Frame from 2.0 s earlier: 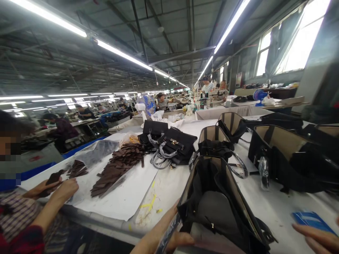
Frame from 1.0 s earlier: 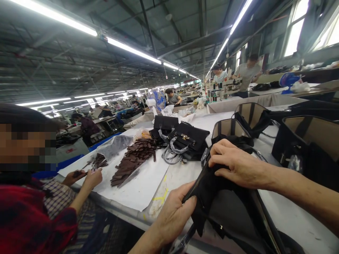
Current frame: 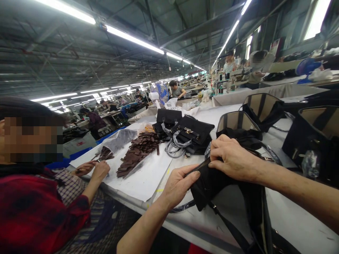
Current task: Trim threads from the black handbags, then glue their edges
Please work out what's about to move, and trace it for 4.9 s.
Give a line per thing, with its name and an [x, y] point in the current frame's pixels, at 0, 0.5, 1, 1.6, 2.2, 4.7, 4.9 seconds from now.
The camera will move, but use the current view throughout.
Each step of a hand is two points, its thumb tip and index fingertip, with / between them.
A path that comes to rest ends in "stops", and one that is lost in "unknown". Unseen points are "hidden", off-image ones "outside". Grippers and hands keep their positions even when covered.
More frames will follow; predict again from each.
black handbag with beige interior: [233, 199] [233, 198] [233, 197] [233, 192] [231, 192] [260, 207] [262, 201]
left hand: [201, 173]/[204, 165] [200, 172]/[204, 166] [209, 165]/[208, 166] [207, 164]/[208, 168] [215, 166]/[211, 163] [247, 177]/[246, 172] [253, 170]/[247, 168]
right hand: [209, 163]/[215, 167] [209, 160]/[213, 165] [213, 159]/[219, 163] [226, 150]/[234, 154] [224, 149]/[231, 152] unknown

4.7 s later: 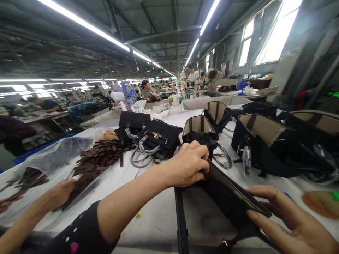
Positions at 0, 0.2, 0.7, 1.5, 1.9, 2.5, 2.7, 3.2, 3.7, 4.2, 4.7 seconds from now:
black handbag with beige interior: [217, 208] [219, 201] [216, 198] [217, 198] [218, 197] [214, 193] [214, 194] [221, 197] stops
left hand: [207, 180]/[206, 176] [211, 172]/[207, 171] [208, 156]/[204, 159] [211, 154]/[207, 157] [211, 153]/[206, 156] [197, 153]/[197, 154] [197, 152]/[196, 154] [188, 161]/[191, 150] [190, 161]/[192, 158] [191, 160]/[192, 159] [196, 158]/[192, 160]

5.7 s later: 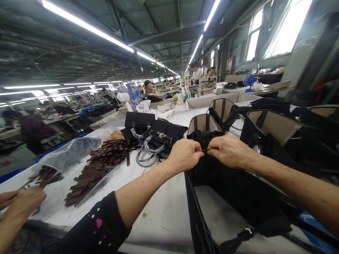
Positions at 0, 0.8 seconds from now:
right hand: [210, 152]/[212, 158] [216, 165]/[216, 164]

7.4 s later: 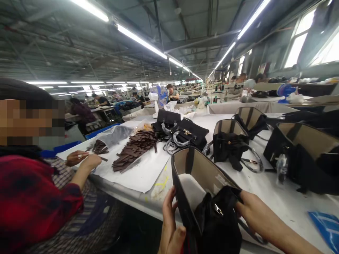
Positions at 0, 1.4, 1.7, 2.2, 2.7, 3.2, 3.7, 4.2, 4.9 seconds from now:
black handbag with beige interior: [206, 201] [200, 183] [196, 181] [190, 175] [193, 177] [190, 178] [190, 183] stops
left hand: [177, 224]/[172, 189] [185, 221]/[180, 180] [179, 220]/[172, 180] [180, 184]/[170, 165] [179, 182]/[185, 174] [177, 173]/[178, 163] [173, 170]/[177, 162] [173, 169]/[176, 165] [176, 165]/[179, 161]

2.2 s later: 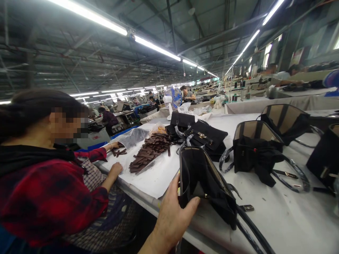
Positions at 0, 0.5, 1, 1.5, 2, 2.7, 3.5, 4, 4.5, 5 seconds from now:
black handbag with beige interior: [206, 187] [209, 190] [205, 191] [205, 196] [207, 196] [208, 195] [207, 194] [208, 191] [209, 189] [213, 194]
left hand: [193, 197]/[183, 173] [192, 194]/[199, 186] [190, 184]/[191, 171] [186, 179]/[190, 170] [185, 178]/[189, 173] [189, 173]/[193, 169] [190, 173]/[195, 173] [187, 170]/[186, 176] [189, 171]/[189, 178] [203, 169]/[197, 169]

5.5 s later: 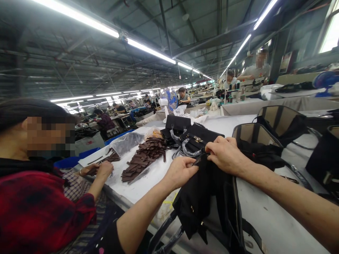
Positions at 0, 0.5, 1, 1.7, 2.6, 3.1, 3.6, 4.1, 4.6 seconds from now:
black handbag with beige interior: [209, 201] [208, 203] [210, 206] [217, 210] [219, 203] [218, 202] stops
left hand: [198, 169]/[201, 170] [200, 171]/[204, 168] [201, 163]/[204, 157] [206, 161]/[207, 161] [207, 173]/[213, 169] [211, 166]/[209, 168] [208, 162]/[205, 164] [207, 161]/[204, 163] [206, 162]/[203, 162]
right hand: [211, 156]/[208, 155] [206, 155]/[208, 158] [209, 156]/[206, 155] [213, 155]/[209, 153] [243, 192]/[235, 176] [240, 179]/[236, 173] [239, 170]/[238, 171] [228, 168]/[230, 170] [218, 164]/[220, 165]

